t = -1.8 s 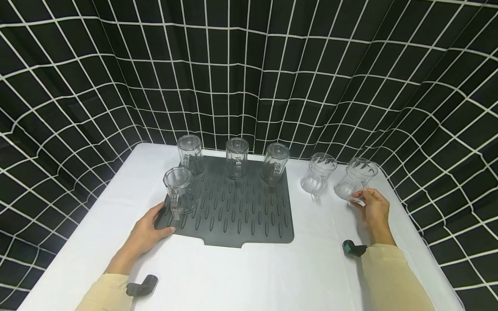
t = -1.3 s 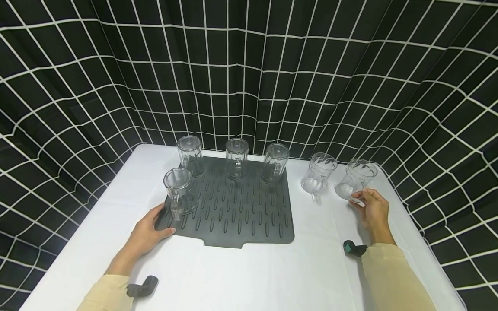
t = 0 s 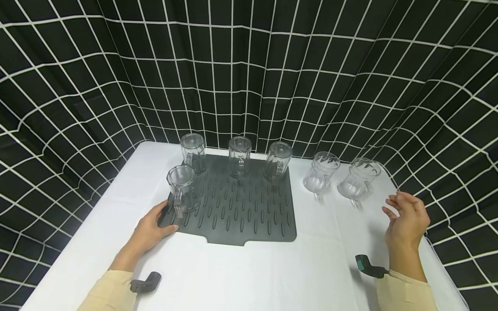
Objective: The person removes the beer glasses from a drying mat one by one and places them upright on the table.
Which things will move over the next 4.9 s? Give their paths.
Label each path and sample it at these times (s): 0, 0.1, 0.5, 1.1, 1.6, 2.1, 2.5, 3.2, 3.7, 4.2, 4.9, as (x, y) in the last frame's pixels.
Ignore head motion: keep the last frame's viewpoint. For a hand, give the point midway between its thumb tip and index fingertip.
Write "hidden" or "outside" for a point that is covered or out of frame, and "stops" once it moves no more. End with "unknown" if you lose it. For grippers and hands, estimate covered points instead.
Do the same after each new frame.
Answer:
right hand: (405, 193) (408, 194) (408, 203) (358, 207) (303, 204) (275, 202) (251, 201) (212, 201) (195, 200) (186, 202) (180, 202)

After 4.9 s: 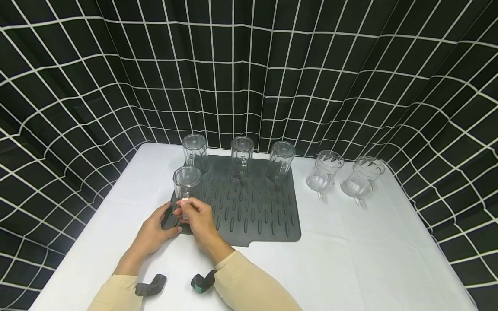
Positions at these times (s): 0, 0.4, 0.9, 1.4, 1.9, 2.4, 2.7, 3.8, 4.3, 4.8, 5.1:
clear glass beer mug: (188, 187) (197, 186) (219, 186) (243, 191) (262, 191) (267, 193) (265, 196) (261, 202) (258, 206) (253, 193) (255, 194)
left hand: (179, 216) (178, 215) (179, 215) (179, 214) (179, 214) (178, 215) (179, 215) (237, 194) (244, 202) (237, 197) (239, 199)
right hand: (183, 204) (193, 206) (214, 209) (239, 213) (259, 216) (267, 220) (266, 224) (257, 235) (255, 238) (284, 214) (272, 218)

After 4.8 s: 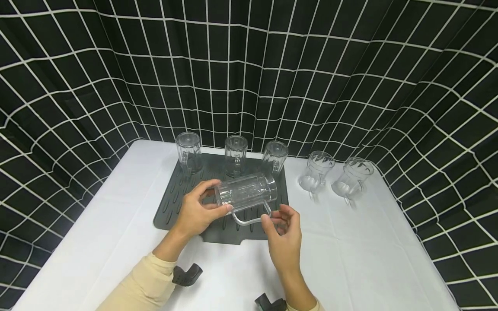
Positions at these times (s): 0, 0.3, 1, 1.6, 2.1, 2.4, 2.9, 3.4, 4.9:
clear glass beer mug: (246, 192) (248, 192) (245, 192) (241, 197) (247, 197) (255, 196) (266, 196) (278, 195) (333, 184)
left hand: (231, 195) (233, 197) (238, 206) (243, 208) (239, 206) (230, 205) (203, 199) (184, 200) (175, 210)
right hand: (277, 212) (265, 216) (257, 219) (248, 225) (249, 227) (256, 226) (269, 227) (280, 227) (344, 213)

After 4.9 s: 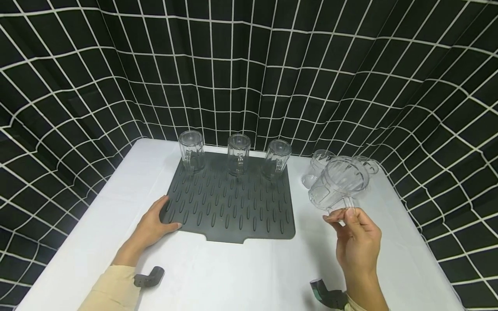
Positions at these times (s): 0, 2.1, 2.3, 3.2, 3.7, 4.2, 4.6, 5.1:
clear glass beer mug: (338, 184) (393, 181) (391, 182) (387, 183) stops
right hand: (349, 213) (412, 196) (410, 196) (405, 195) (406, 194) (431, 193) (448, 193) (441, 197)

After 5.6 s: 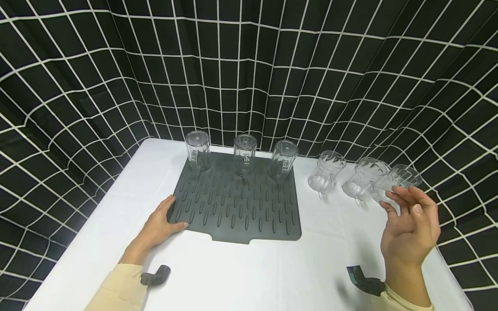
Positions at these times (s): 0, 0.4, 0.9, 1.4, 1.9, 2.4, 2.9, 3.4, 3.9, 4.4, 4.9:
clear glass beer mug: (282, 161) (282, 161) (282, 161) (282, 161) (282, 161) (283, 160) (284, 161) (289, 162) (301, 163) (304, 167) (307, 173)
right hand: (415, 195) (363, 173) (318, 160) (303, 164) (294, 166) (287, 168) (288, 168) (293, 169) (303, 173) (305, 182) (303, 191)

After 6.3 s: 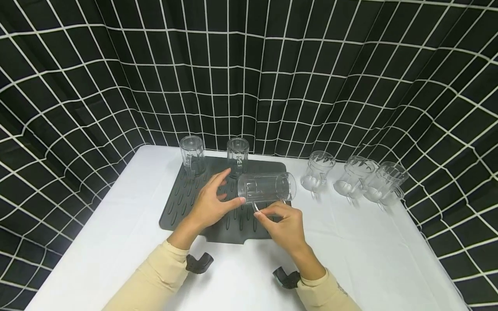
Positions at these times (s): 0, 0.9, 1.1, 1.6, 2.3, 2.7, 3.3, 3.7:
clear glass beer mug: (266, 187) (253, 188) (251, 184) (251, 182) (248, 184) (248, 185) (253, 187) (265, 187)
left hand: (242, 184) (242, 189) (239, 186) (238, 186) (243, 195) (244, 197) (242, 197) (226, 197)
right hand: (262, 216) (264, 209) (276, 199) (266, 203) (265, 200) (261, 205) (257, 211) (267, 210)

